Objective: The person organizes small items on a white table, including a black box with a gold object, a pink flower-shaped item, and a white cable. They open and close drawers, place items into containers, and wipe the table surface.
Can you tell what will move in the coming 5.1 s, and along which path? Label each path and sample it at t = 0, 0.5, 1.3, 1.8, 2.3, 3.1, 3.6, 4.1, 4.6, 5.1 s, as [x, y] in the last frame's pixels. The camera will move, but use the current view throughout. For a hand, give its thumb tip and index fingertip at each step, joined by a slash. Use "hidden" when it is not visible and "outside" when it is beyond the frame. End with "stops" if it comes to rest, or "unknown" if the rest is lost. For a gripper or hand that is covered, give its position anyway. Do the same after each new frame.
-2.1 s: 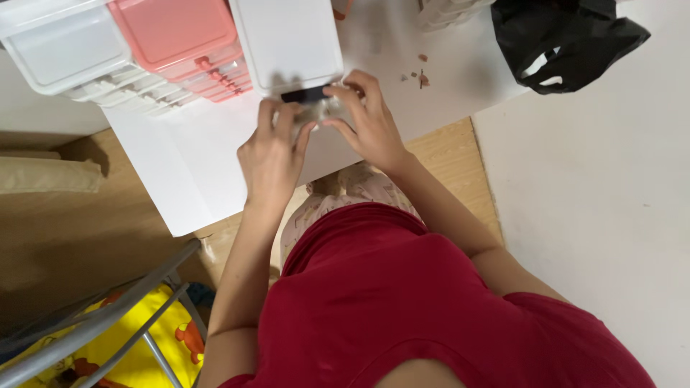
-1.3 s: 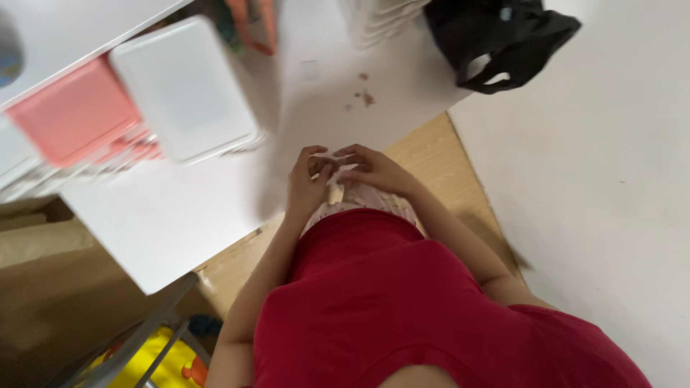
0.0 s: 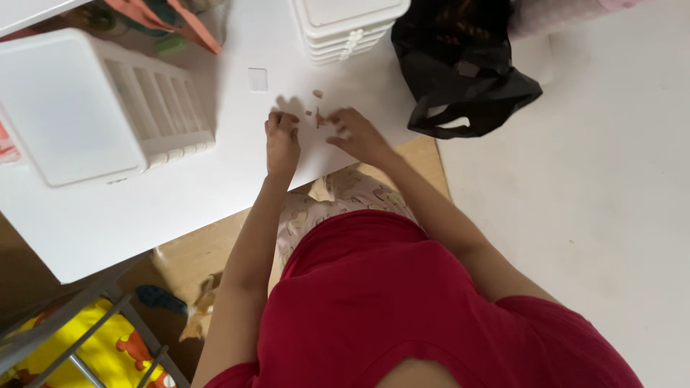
thin small stick: hidden hidden [323, 106] [323, 106] [323, 106] [372, 148] hidden hidden hidden hidden
tiny brown piece: [308, 112] [308, 112] [308, 112] [308, 112] [308, 112] [308, 112] [305, 119] [304, 121] [304, 125] [176, 143]
left hand: [295, 133]/[298, 120] [302, 120]/[306, 110] [360, 138]/[362, 119] [354, 144]/[356, 134] [355, 121]/[351, 113] [373, 152]/[372, 144] [309, 119]/[307, 116] [296, 114]/[300, 110] [295, 129]/[297, 125] [145, 150]/[155, 141]
right hand: [326, 141]/[326, 122] [321, 117]/[324, 107] [372, 112]/[356, 114] [460, 96]/[461, 108] [458, 113]/[457, 107] [385, 148]/[387, 135] [455, 107]/[457, 107] [476, 102]/[469, 93] [303, 136]/[298, 125] [160, 148]/[165, 143]

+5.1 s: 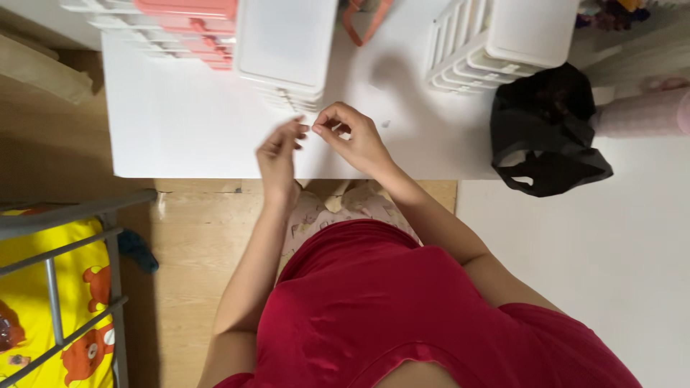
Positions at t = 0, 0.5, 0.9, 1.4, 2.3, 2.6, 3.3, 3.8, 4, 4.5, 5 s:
pink plastic drawer: [192, 22] [198, 27] [201, 33] [210, 23] [174, 9] [174, 9] hidden hidden hidden hidden hidden
folded white paper slip: hidden hidden hidden hidden [378, 74] [400, 94] [435, 131] [451, 159] [445, 157] [437, 150] [442, 157]
tiny brown piece: [313, 128] [276, 95] hidden hidden hidden hidden hidden hidden hidden hidden hidden
left hand: [294, 126]/[302, 121] [196, 35]/[222, 35] [216, 65]/[231, 68] [214, 44]/[230, 46] [281, 155]/[289, 169] [348, 121]/[359, 131] [428, 139]/[436, 128] [447, 160]/[455, 149] [441, 156]/[448, 144] [434, 150]/[438, 142] [434, 167]/[436, 154]
right hand: [316, 129]/[320, 126] [284, 101]/[286, 98] [229, 47]/[229, 36] [356, 34]/[353, 48] [370, 80]/[380, 69] [397, 106]/[392, 96] [454, 162]/[446, 148] [458, 181]/[468, 158] [468, 183]/[480, 144] [469, 169]/[479, 140] [481, 154]/[482, 131]

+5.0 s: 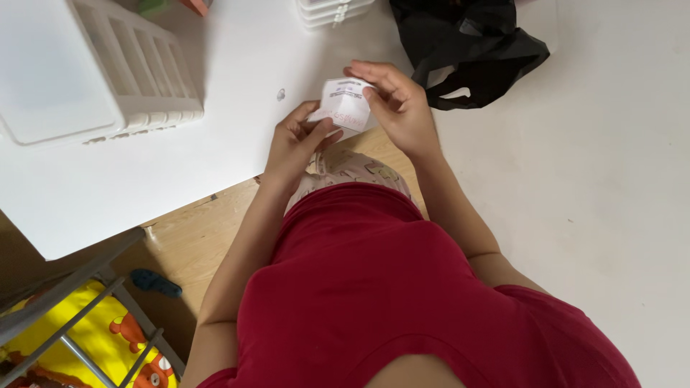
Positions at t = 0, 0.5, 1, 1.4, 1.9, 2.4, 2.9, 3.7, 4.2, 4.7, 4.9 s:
white plastic drawer: [82, 140] [82, 140] [82, 140] [82, 140] [82, 140] [82, 140] [82, 140] [82, 140] [82, 140] [82, 140] outside
folded white paper slip: [343, 105] [341, 105] [340, 104] [337, 101] [338, 93] [353, 95] [345, 118] [257, 85] [217, 113] [186, 110] [181, 102]
left hand: [328, 119]/[330, 104] [329, 113]/[338, 105] [328, 113]/[337, 106] [314, 105]/[334, 102] [320, 108]/[333, 92] [349, 122]/[340, 87] [328, 122]/[328, 136] [198, 131]/[213, 131] [201, 113]/[201, 103] [136, 88]/[149, 86] [90, 54]/[126, 51]
right hand: [364, 91]/[355, 66] [360, 90]/[353, 70] [360, 90]/[354, 77] [360, 90]/[353, 81] [357, 96]/[351, 84] [359, 102]/[352, 97] [337, 108]/[340, 98] [248, 66]/[260, 76] [218, 110]/[219, 113] [181, 109]/[181, 93] [182, 103]/[185, 91]

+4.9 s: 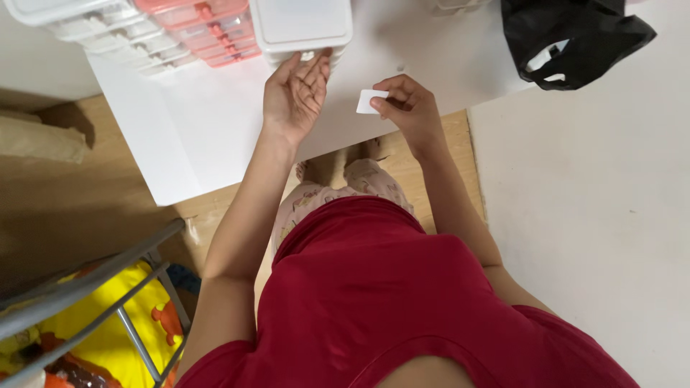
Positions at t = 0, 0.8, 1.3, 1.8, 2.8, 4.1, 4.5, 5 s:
white plastic drawer: [307, 53] [307, 70] [322, 74] [334, 65] [298, 80] stops
folded white paper slip: [372, 102] [310, 79] [296, 92] hidden hidden hidden hidden hidden
left hand: [296, 55]/[324, 53] [307, 108]/[321, 112] [310, 112]/[328, 112] [310, 79]/[324, 84] [372, 86]/[378, 88] [458, 58]/[480, 44] [456, 61]/[434, 44] [450, 67]/[428, 97]
right hand: [374, 103]/[377, 92] [319, 95]/[314, 89] [301, 98]/[308, 91] [441, 50]/[432, 45] [505, 99]/[502, 97] [465, 104]/[462, 68] [469, 61]/[433, 54] [442, 72]/[409, 90]

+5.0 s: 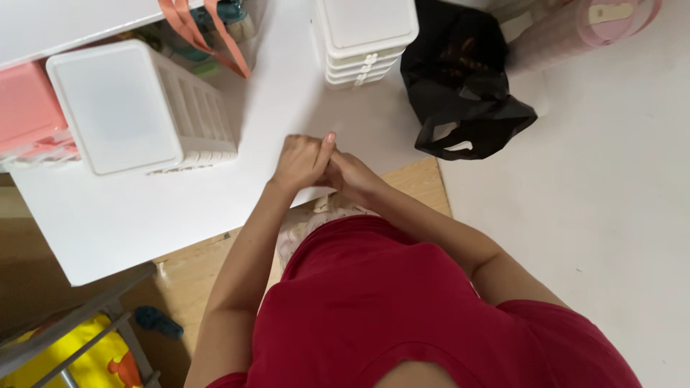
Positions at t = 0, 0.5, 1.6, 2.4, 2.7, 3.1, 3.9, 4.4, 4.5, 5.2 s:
tall white drawer unit: [136, 110] [136, 110] [136, 110] [136, 110] [136, 110] [136, 110] [136, 110] [154, 91] [153, 91] [281, 115]
small white drawer unit: [364, 39] [364, 39] outside outside stops
white plastic drawer: [147, 171] [147, 171] [147, 171] [147, 171] [147, 171] [147, 171] [147, 171] [147, 171] [147, 171] [272, 135]
left hand: [331, 136]/[323, 160] [317, 135]/[307, 161] [385, 37]/[344, 3] [350, 103]/[350, 93] [242, 174]/[256, 191] [188, 196]/[212, 213] [187, 180]/[202, 193] [194, 158]/[168, 122] [193, 154]/[156, 119] [285, 175]/[268, 160]
right hand: [325, 141]/[301, 155] [416, 87]/[421, 95] [401, 33]/outside [378, 62]/[379, 58] [321, 36]/[319, 30] [311, 45]/[303, 31] [420, 152]/[418, 147] [444, 120]/[444, 129] [419, 123]/[421, 114] [315, 165]/[319, 135]

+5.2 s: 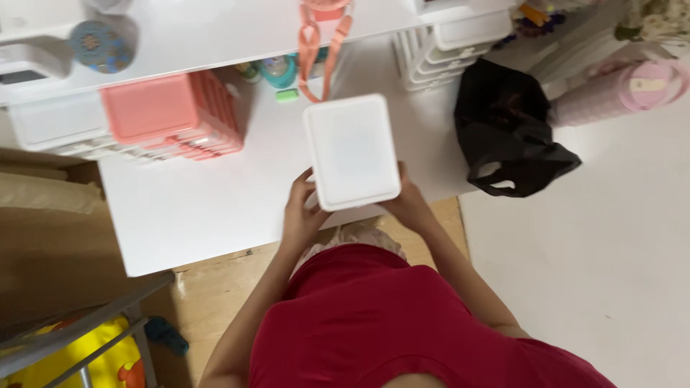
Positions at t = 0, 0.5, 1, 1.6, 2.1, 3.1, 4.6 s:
tall white drawer unit: [351, 153] [393, 102] [396, 100] [407, 95] [400, 92] [399, 93] [392, 87]
white plastic drawer: [335, 162] [399, 157] [403, 155] [413, 148] [410, 141] [406, 133] [403, 136]
left hand: [338, 205]/[323, 190] [381, 156]/[365, 139] [383, 155]/[367, 140] [401, 177]/[363, 87] [405, 107]/[375, 63] [387, 89]/[373, 57] [392, 133]/[357, 107]
right hand: [366, 198]/[372, 170] [405, 150]/[421, 123] [409, 149]/[425, 124] [421, 167]/[448, 102] [412, 88]/[427, 47] [421, 71]/[423, 41] [433, 62]/[428, 51]

